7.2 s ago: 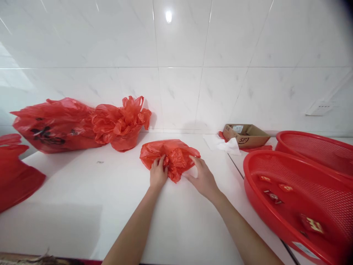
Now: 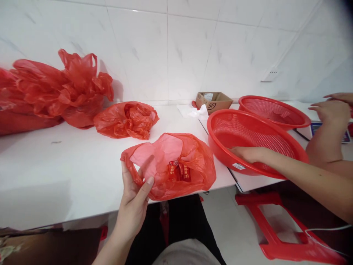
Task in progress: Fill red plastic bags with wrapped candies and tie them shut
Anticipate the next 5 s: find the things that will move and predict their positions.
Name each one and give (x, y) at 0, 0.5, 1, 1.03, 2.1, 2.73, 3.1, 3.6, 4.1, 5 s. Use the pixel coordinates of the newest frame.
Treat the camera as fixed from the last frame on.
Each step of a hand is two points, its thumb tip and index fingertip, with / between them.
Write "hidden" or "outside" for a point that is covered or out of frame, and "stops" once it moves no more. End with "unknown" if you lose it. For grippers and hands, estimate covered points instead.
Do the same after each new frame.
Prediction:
red plastic bag: (171, 166) (172, 167) (172, 166) (172, 166) (166, 168) (178, 177) (177, 176) (177, 176) (175, 176) (177, 173)
left hand: (154, 175)/(121, 156) (156, 176)/(124, 156) (153, 174)/(123, 155) (154, 173)/(123, 154) (147, 182)/(116, 157) (165, 198)/(138, 173) (165, 197)/(140, 170) (167, 196)/(138, 169) (165, 193)/(137, 169) (166, 189)/(136, 166)

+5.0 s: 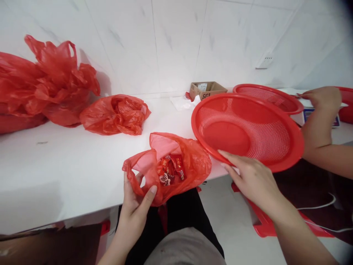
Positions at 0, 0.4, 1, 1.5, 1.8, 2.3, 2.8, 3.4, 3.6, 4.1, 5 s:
red plastic bag: (168, 167) (159, 170) (154, 172) (153, 172) (153, 173) (159, 176) (141, 149) (139, 150) (133, 147) (95, 157) (128, 158)
left hand: (156, 184)/(125, 163) (147, 190)/(114, 169) (143, 190)/(109, 170) (143, 191)/(110, 171) (142, 191)/(110, 172) (135, 185)/(105, 159) (87, 110)/(82, 89) (22, 90)/(67, 90) outside/(33, 65) (108, 119)/(112, 90) (117, 144)/(129, 142)
right hand: (226, 164)/(220, 152) (189, 174)/(177, 168) (179, 169)/(173, 154) (178, 165)/(179, 151) (177, 166)/(176, 153) (198, 166)/(191, 161) (197, 87)/(189, 88) (185, 91)/(181, 80) (189, 73)/(182, 62) (63, 44)/(56, 46) (125, 114)/(113, 115)

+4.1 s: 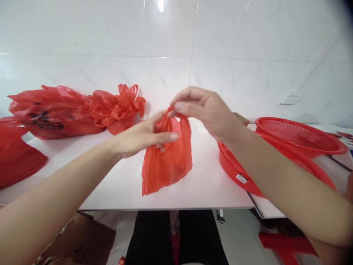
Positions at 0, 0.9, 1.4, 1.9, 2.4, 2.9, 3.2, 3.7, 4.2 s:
red plastic bag: (168, 156) (173, 163) (173, 178) (172, 170) (176, 166) (175, 165) (173, 165) (174, 163) (178, 173)
left hand: (178, 136)/(176, 120) (166, 152)/(174, 152) (158, 154)/(172, 145) (154, 155)/(156, 160) (162, 154)/(162, 154) (160, 158)/(162, 157) (155, 157)/(156, 159) (143, 146)/(144, 144) (172, 166)/(172, 163)
right hand: (177, 106)/(175, 106) (178, 133)/(170, 133) (174, 149)/(175, 156) (186, 146)/(186, 152) (186, 151)/(187, 154) (185, 153)/(187, 155) (191, 154)/(190, 155) (195, 152)/(192, 155) (195, 152)/(195, 148)

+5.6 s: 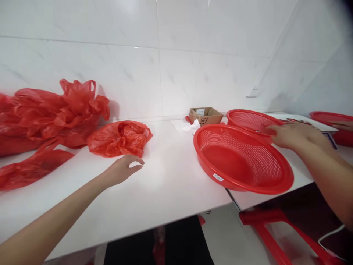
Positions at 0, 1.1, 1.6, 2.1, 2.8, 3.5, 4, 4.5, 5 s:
red plastic bag: hidden hidden hidden hidden (141, 189) (142, 230) (119, 229) (117, 212) (114, 226)
red perforated basket: (255, 124) (185, 140) (197, 175) (216, 155) (210, 157) stops
red candy with white dots: hidden (202, 158) (215, 186) (213, 174) (209, 174) stops
red candy with gold lettering: hidden (180, 147) (194, 175) (203, 159) (200, 159) stops
dark red candy with gold flowers: hidden (178, 125) (170, 170) (193, 146) stops
dark red candy with white emblem: hidden (187, 136) (186, 162) (207, 148) (204, 150) stops
small orange-red candy: hidden (196, 135) (199, 157) (221, 154) (217, 157) stops
small red and silver candy: hidden hidden (173, 156) (200, 143) stops
left hand: (142, 165)/(143, 164) (142, 173)/(142, 170) unknown
right hand: (274, 122)/(272, 126) (253, 162)/(248, 158) (251, 193)/(241, 187) (225, 184)/(226, 171) (151, 181)/(156, 165) (149, 195)/(147, 193) (131, 217)/(121, 213) (139, 205)/(133, 191) (145, 210)/(135, 200)

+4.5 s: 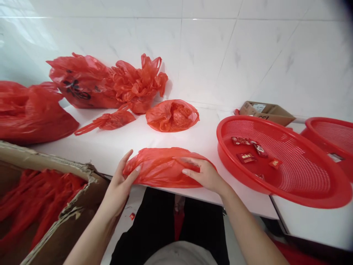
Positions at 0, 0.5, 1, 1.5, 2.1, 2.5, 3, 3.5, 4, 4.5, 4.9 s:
red plastic bag: (167, 167) (169, 175) (177, 175) (181, 168) (198, 182) (196, 184) (194, 179) (191, 181) (190, 184) (189, 181) (187, 182)
red candy with white dots: (260, 177) (260, 177) (260, 177) (260, 177) (260, 177) (260, 177) (259, 164) (258, 154) (257, 147) (195, 178) (200, 177)
red candy with gold lettering: (246, 158) (246, 158) (246, 158) (249, 146) (255, 123) (230, 147) (205, 172) (204, 173) (204, 173) hidden hidden
dark red candy with gold flowers: (238, 141) (238, 141) (238, 141) (240, 137) (236, 133) (185, 182) (187, 178) (186, 178) (187, 180) (189, 184) (185, 182)
dark red candy with white emblem: (260, 149) (260, 149) (260, 149) (260, 149) (260, 149) (260, 149) (258, 148) (255, 146) (253, 144) (190, 172) (186, 167)
left hand: (141, 164)/(134, 150) (148, 184)/(145, 174) (158, 181)/(158, 171) (164, 177)/(164, 162) (177, 181)/(177, 162) (176, 182)/(176, 158) (164, 177)/(166, 156) (160, 181)/(152, 161) (161, 179)/(163, 169) (163, 168)/(164, 176) (156, 167)/(162, 166)
right hand: (184, 170)/(179, 158) (197, 175)/(188, 163) (260, 149)/(260, 142) (246, 145)/(238, 137) (240, 135)/(232, 123) (202, 173)/(191, 161) (237, 155)/(227, 144) unknown

